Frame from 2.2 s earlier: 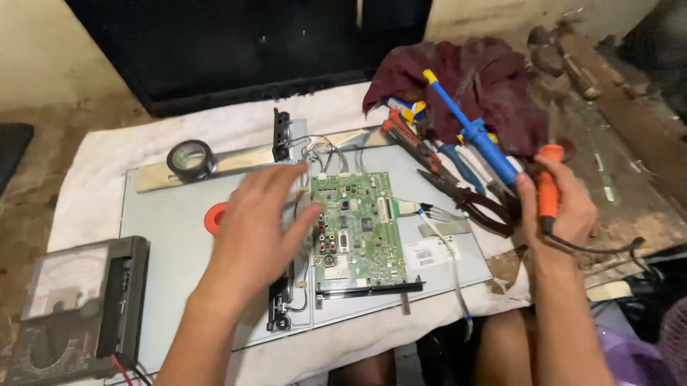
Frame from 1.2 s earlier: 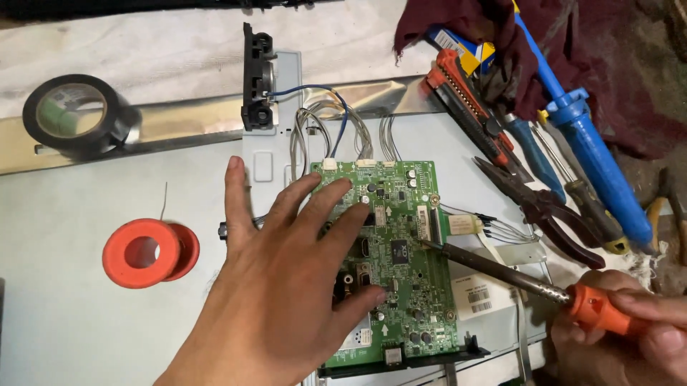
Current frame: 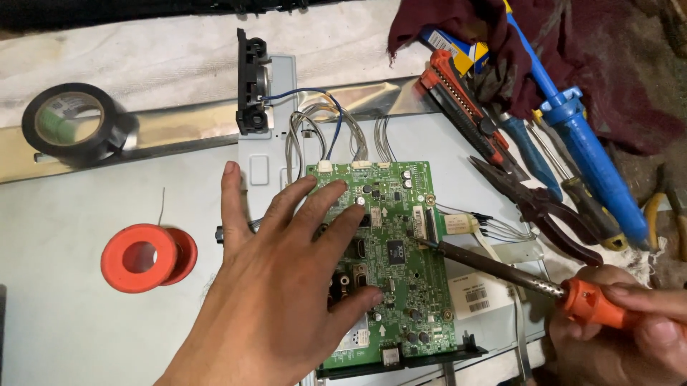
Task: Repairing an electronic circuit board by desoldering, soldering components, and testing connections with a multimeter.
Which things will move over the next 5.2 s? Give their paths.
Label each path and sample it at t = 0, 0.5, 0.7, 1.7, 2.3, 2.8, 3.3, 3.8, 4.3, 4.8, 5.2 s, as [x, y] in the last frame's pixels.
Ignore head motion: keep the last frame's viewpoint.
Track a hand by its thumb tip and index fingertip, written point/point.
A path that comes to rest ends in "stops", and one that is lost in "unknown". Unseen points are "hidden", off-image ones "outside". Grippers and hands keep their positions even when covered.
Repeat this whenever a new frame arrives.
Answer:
orange-handled soldering iron: [577, 299] [576, 299] [577, 299] [575, 298] [580, 298] outside outside [534, 258] [494, 317] hidden outside
green circuit board assembly: [381, 263] [381, 263] [381, 263] [381, 263] [381, 263] [405, 275] [411, 338] outside outside outside [409, 321]
left hand: [381, 291]/[357, 214] [382, 292]/[357, 214] [381, 292]/[356, 214] [381, 291]/[357, 214] [382, 289]/[357, 213] [467, 363]/[420, 273] outside outside outside outside [341, 286]/[335, 207]
right hand: [655, 319]/[613, 303] [658, 321]/[608, 304] [659, 321]/[604, 312] [655, 320]/[609, 304] [657, 314]/[592, 318] outside outside [497, 326]/[497, 269] outside/[444, 319] unknown

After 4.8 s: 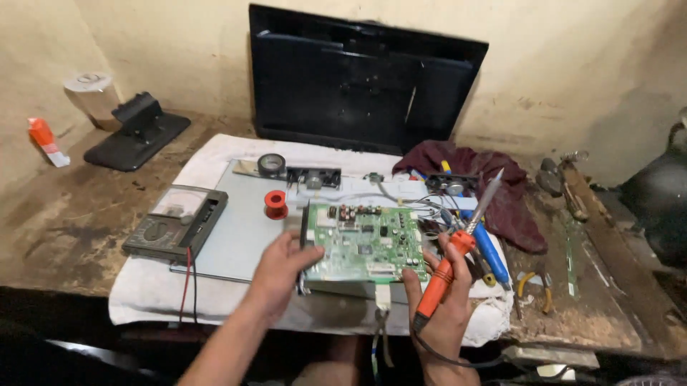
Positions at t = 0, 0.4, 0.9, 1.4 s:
orange-handled soldering iron: [459, 247] [520, 262] [440, 204] [426, 214]
green circuit board assembly: [363, 242] [356, 242] [344, 237] [341, 231]
left hand: [323, 251]/[317, 235] [336, 207]/[343, 200] [328, 196]/[340, 194] [328, 232]/[332, 208]
right hand: [407, 274]/[449, 246] [541, 281]/[548, 264] [453, 204]/[447, 200] [444, 210]/[437, 211]

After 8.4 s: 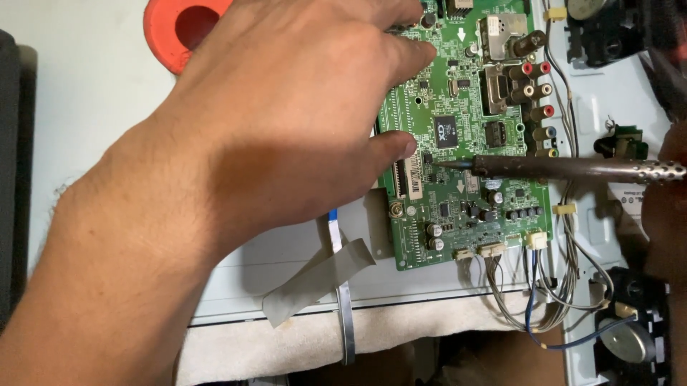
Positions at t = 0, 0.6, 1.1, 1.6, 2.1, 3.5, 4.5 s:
orange and black utility knife: hidden hidden [592, 28] [592, 28] [592, 28] outside [620, 51]
left hand: [414, 146]/[400, 81] [411, 142]/[404, 70] [399, 200]/[419, 99] [336, 130]/[352, 88] [288, 227]/[289, 188] [463, 266]/[475, 31] [457, 266]/outside

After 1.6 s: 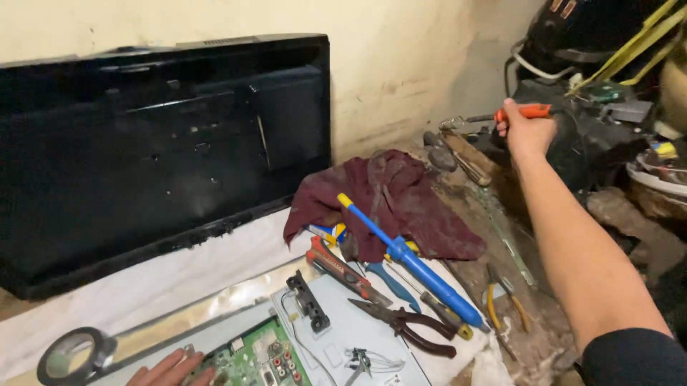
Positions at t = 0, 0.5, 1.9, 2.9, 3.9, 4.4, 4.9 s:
orange-handled soldering iron: [507, 114] [492, 137] hidden hidden hidden hidden hidden
orange and black utility knife: [343, 270] [343, 270] [275, 269] [308, 312] [319, 322] [319, 324] [313, 322]
left hand: outside/[217, 371] outside outside/[215, 361] outside/[199, 353] stops
right hand: [507, 101]/[500, 118] [454, 174]/[440, 171] [218, 340]/[224, 358] outside outside outside outside

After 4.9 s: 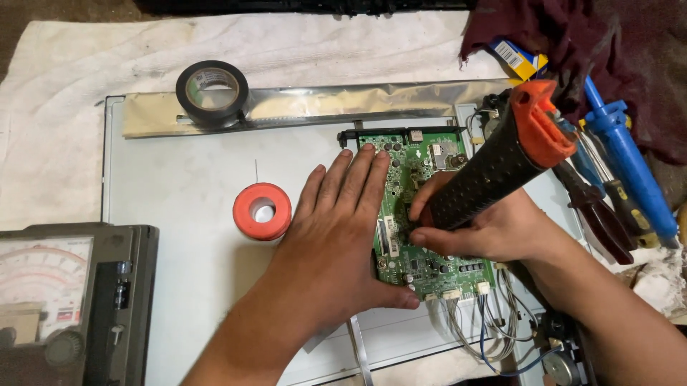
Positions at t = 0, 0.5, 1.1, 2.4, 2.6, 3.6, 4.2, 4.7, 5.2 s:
orange and black utility knife: [494, 166] [492, 171] [465, 133] [451, 132] [456, 132] [484, 164] [487, 156] [470, 153] [432, 115]
left hand: [419, 310]/[382, 152] [419, 308]/[383, 153] [417, 306]/[382, 155] [426, 314]/[396, 158] [425, 315]/[395, 158] [422, 291]/[381, 170] [382, 226]/[385, 170] [375, 214]/[387, 165] [377, 236]/[381, 168]
right hand: [415, 243]/[412, 222] [414, 249]/[410, 228] [402, 222]/[406, 210] [406, 218]/[416, 212] [408, 220]/[417, 214] [420, 213]/[416, 189] [418, 208]/[418, 180] [415, 200]/[427, 146] [395, 167]/[402, 169]

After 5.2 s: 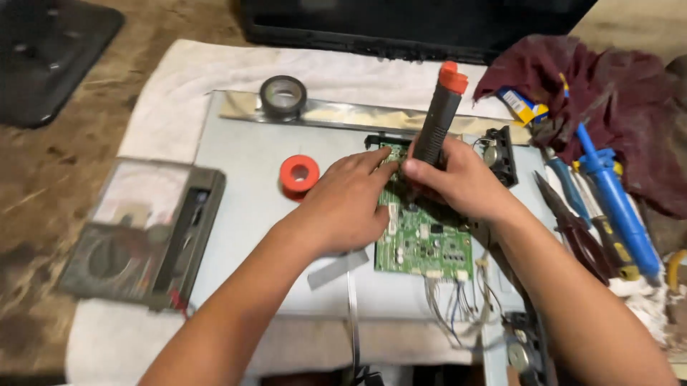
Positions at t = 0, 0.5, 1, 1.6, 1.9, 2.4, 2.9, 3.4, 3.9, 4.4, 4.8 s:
orange and black utility knife: [436, 127] [439, 131] [442, 135] [442, 134] [442, 128] [444, 132] [453, 145] [458, 149] [460, 153] [465, 156] [467, 149]
left hand: [383, 209]/[394, 163] [388, 228]/[391, 170] stops
right hand: [404, 161]/[410, 166] [399, 178]/[414, 176] [400, 178]/[415, 173] [401, 180]/[412, 175] [406, 173]/[416, 173] [403, 179]/[414, 176] [410, 193]/[416, 180] [408, 198]/[415, 183] [407, 202]/[415, 183] [412, 200]/[419, 188] [414, 193]/[420, 181]

